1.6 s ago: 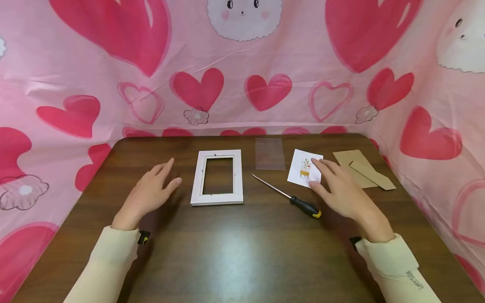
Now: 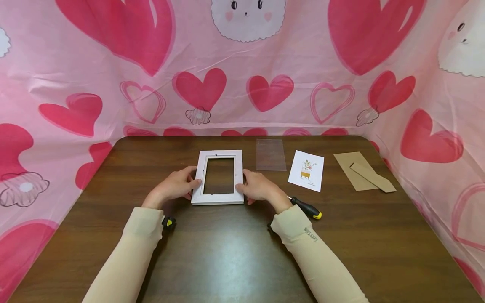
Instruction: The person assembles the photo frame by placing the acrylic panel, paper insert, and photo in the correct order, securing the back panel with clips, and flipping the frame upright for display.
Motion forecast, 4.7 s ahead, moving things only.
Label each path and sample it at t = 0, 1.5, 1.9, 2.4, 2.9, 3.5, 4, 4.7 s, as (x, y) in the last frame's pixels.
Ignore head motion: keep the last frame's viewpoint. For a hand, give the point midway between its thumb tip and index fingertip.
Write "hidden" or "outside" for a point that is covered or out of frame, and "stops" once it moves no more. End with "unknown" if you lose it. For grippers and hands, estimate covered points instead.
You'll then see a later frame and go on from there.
white photo frame: (219, 176) (222, 188) (224, 190) stops
left hand: (198, 177) (201, 192) (204, 195) stops
right hand: (238, 180) (241, 202) (244, 204) (247, 203) (272, 155) (269, 158) (270, 165) (274, 156)

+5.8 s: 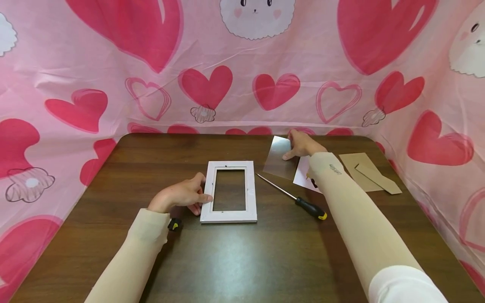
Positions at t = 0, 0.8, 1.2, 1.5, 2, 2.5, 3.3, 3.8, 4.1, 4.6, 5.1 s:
clear acrylic panel: (280, 157) (280, 148) (263, 152) (253, 160) (242, 168) (232, 178) (231, 182) (230, 185) stops
right hand: (288, 149) (293, 126) (277, 128) (265, 135) (250, 146) (240, 153) (235, 159) (232, 162) (232, 164) (234, 167) (235, 167)

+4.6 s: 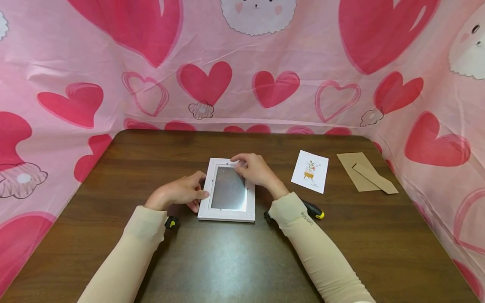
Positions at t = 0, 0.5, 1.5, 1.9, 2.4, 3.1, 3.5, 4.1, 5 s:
right hand: (233, 165) (233, 165) (234, 167) (235, 168) (234, 170) (235, 171) (235, 171) (243, 161) (301, 173)

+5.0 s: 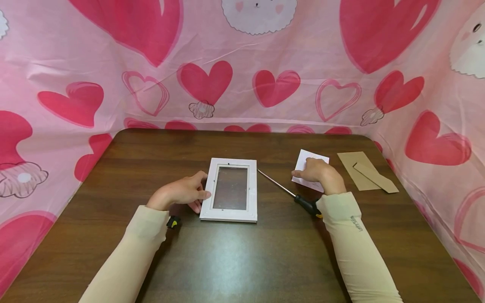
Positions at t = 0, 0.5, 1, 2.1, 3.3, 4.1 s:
illustrated photo card: (311, 171) (313, 171) (312, 167) (302, 169) (293, 152) (293, 150)
right hand: (302, 172) (303, 173) (299, 167) (297, 167) (298, 158) (295, 136)

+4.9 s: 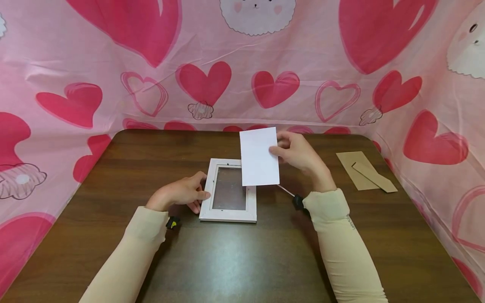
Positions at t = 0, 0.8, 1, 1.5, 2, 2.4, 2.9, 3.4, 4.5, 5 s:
illustrated photo card: (260, 157) (242, 170) (239, 172) (236, 178) (233, 182) (232, 184) (233, 185) stops
right hand: (270, 146) (253, 153) (250, 156) (246, 161) (243, 164) (241, 167) (240, 168) stops

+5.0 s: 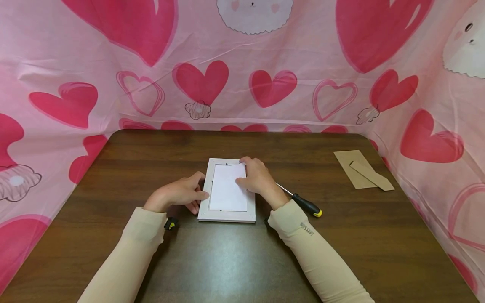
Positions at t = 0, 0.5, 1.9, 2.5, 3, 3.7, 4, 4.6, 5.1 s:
right hand: (237, 171) (236, 174) (246, 158) (304, 142) (362, 153) (366, 170) (366, 168) (366, 166) (367, 170)

